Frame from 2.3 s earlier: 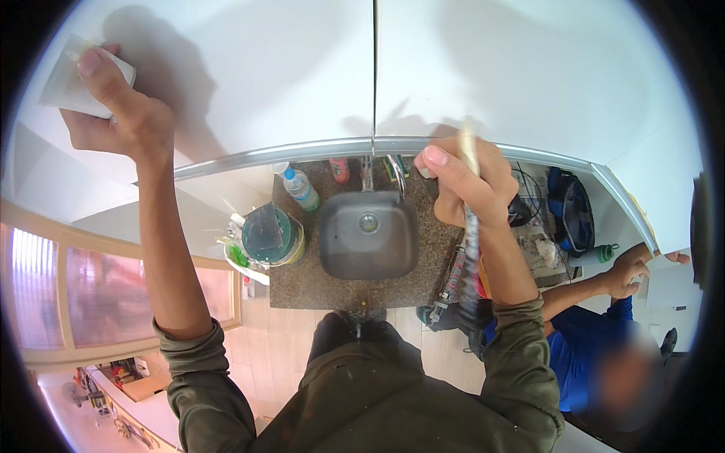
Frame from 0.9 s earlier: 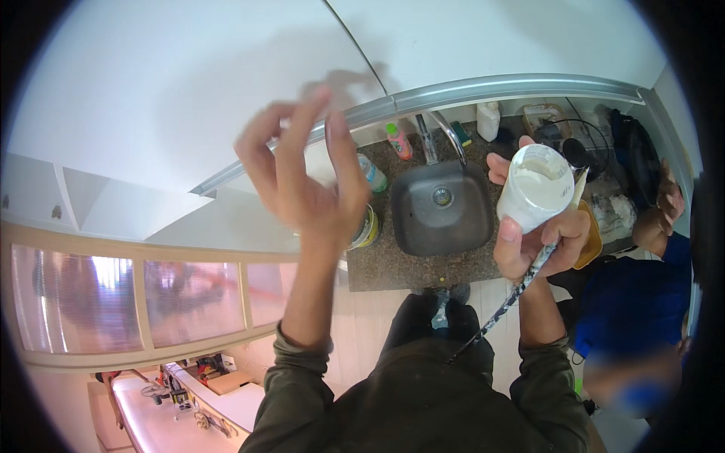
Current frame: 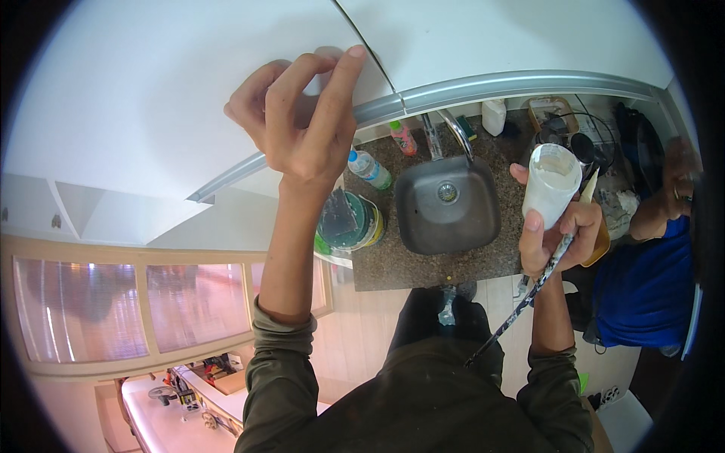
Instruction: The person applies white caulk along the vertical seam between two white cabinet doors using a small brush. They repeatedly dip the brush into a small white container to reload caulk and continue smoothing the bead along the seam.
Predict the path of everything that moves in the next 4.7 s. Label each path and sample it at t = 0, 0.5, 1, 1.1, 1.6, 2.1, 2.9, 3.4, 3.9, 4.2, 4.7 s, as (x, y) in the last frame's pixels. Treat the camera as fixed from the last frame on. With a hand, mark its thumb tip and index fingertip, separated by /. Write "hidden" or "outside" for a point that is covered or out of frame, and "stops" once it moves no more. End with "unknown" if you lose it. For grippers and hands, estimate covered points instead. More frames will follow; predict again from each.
small white caulk container: (552, 185) (545, 178) (541, 181) (541, 186) (523, 241) (441, 285) (203, 200) (195, 154) stops
small brush with speckled black handle: (546, 275) (541, 265) (541, 265) (541, 266) (524, 325) (475, 346) (543, 269) (540, 134) (507, 125) (491, 121) (484, 118)
left hand: (331, 74)/(358, 54) (343, 102)/(358, 64) (327, 107)/(368, 84) (333, 103)/(366, 90) (379, 225)/(386, 230) (406, 313)/(414, 298) (221, 204)/(219, 164) (207, 142)/(200, 117) (211, 137)/(193, 115) stops
right hand: (525, 215)/(561, 219) (522, 204)/(555, 212) (520, 204)/(555, 211) (521, 207)/(554, 215) (499, 269)/(539, 265) (434, 309)/(471, 306) (481, 218)/(481, 193) (446, 93)/(418, 73) (439, 96)/(417, 75) (429, 90)/(418, 66) (423, 89)/(412, 63)

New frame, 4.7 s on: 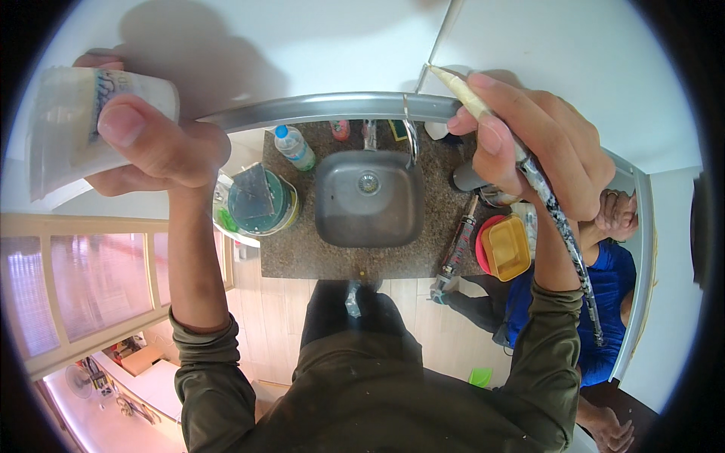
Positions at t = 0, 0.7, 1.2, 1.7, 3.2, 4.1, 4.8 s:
small white caulk container: (100, 125) (101, 125) (100, 127) (102, 127) (100, 136) (102, 135) (176, 79)
small brush with speckled black handle: (544, 190) (543, 190) (544, 192) (546, 192) (549, 218) (545, 211) (624, 190)
left hand: (117, 100)/(110, 48) (117, 103)/(98, 53) (124, 95)/(93, 58) (125, 93)/(105, 58) (110, 117)/(109, 77) (115, 105)/(114, 78) (234, 71)/(170, 47)
right hand: (480, 116)/(473, 73) (481, 118)/(473, 81) (481, 116)/(475, 79) (484, 114)/(475, 76) (454, 111)/(478, 98) (452, 112)/(479, 98) (511, 105)/(512, 69)

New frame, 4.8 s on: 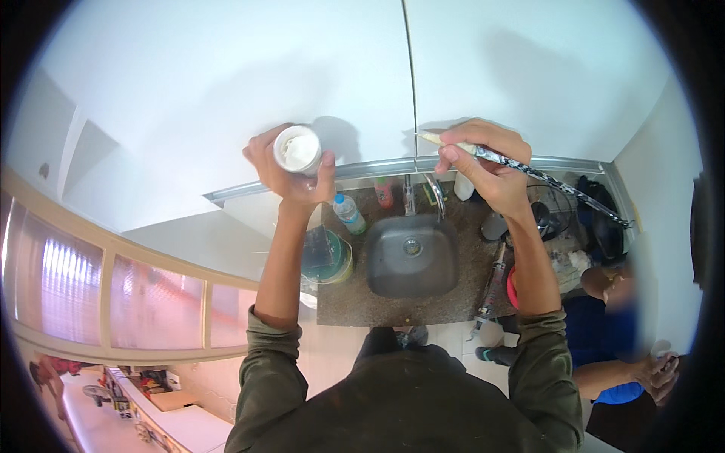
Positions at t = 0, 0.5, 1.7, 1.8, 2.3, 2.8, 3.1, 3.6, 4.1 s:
small white caulk container: (299, 151) (363, 243) (367, 305) (368, 305) (370, 301) (374, 284) (270, 142) (252, 115) (243, 119)
small brush with speckled black handle: (523, 169) (548, 277) (537, 363) (538, 363) (539, 354) (547, 317) (557, 229) (498, 211) (480, 199)
left hand: (328, 151)/(296, 134) (354, 247)/(360, 214) (364, 302)/(376, 286) (365, 301)/(377, 287) (366, 299)/(378, 283) (367, 281)/(376, 255) (304, 140)/(279, 129) (285, 104)/(254, 88) (266, 100)/(241, 97)
right hand: (447, 152)/(441, 138) (446, 274)/(448, 250) (448, 324)/(449, 310) (448, 326)/(451, 312) (445, 323)/(452, 307) (471, 310)/(473, 287) (475, 202)/(470, 186) (448, 171)/(439, 158) (440, 165)/(433, 153)

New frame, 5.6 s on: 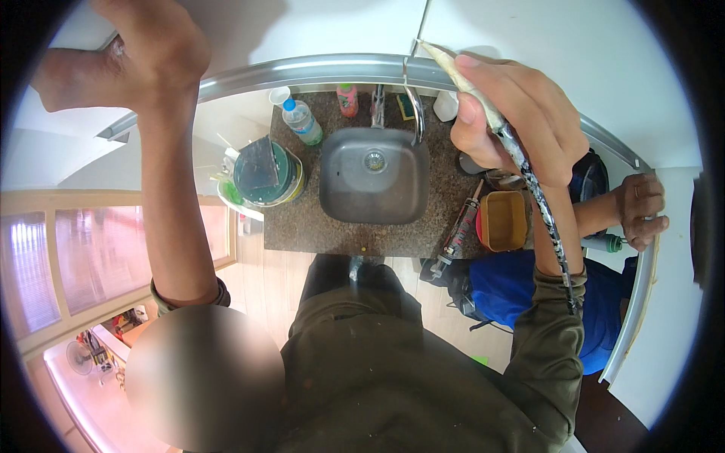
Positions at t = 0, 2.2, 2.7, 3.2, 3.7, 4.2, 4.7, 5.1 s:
small brush with speckled black handle: (523, 163) (525, 165) (523, 168) (524, 168) (522, 169) (523, 163) (523, 169) (576, 162)
right hand: (465, 84)/(463, 60) (464, 81)/(456, 61) (463, 85)/(456, 65) (463, 87)/(457, 67) (462, 88)/(454, 70) (467, 84)/(460, 63) (465, 86)/(458, 66) (499, 63)/(501, 24)

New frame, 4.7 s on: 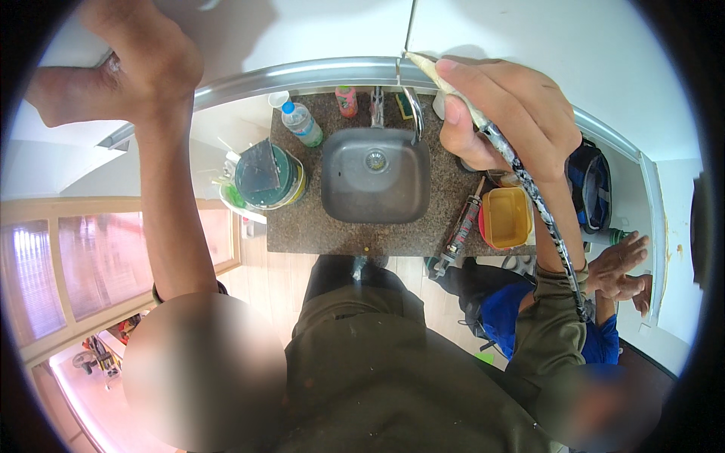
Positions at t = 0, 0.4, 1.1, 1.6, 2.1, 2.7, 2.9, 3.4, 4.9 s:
small brush with speckled black handle: (519, 169) (571, 160) (553, 149) (548, 139) (549, 149) (543, 159) (545, 156) (544, 165) (557, 152)
right hand: (457, 87)/(448, 67) (488, 61)/(486, 21) (468, 55)/(468, 19) (466, 59)/(470, 24) (464, 61)/(462, 27) (464, 80)/(448, 50) (465, 79)/(448, 50) (466, 74)/(462, 54) (466, 43)/(468, 13)

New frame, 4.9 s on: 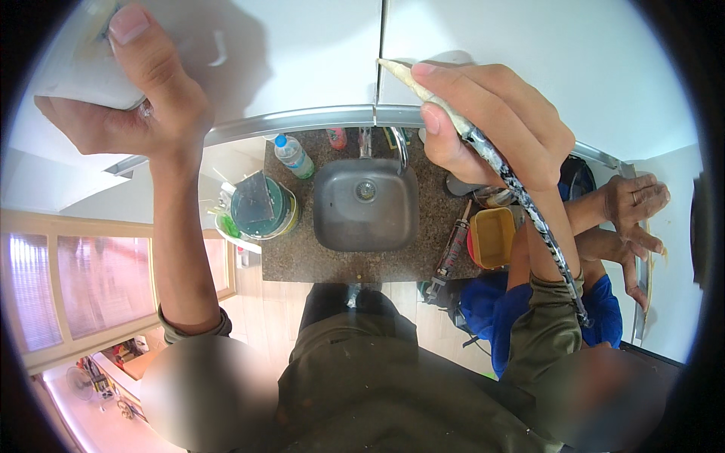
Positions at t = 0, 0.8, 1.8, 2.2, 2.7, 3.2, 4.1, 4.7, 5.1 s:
small white caulk container: (93, 62) (93, 58) (325, 261) (306, 241) (247, 299) (231, 371) (222, 387) (217, 382) (216, 367)
small brush with speckled black handle: (509, 179) (519, 188) (528, 282) (518, 289) (567, 429) outside outside outside outside
left hand: (132, 18)/(96, 19) (151, 15)/(118, 14) (338, 268)/(327, 254) (322, 253)/(308, 229) (266, 329)/(253, 266) (255, 372)/(206, 361) (245, 377)/(209, 403) (239, 373)/(205, 401) (236, 361)/(204, 378)
right hand: (429, 91)/(427, 68) (443, 105)/(442, 78) (504, 237)/(505, 230) (466, 251)/(460, 242) (466, 415)/(461, 396) outside outside outside (270, 440)/(265, 438)

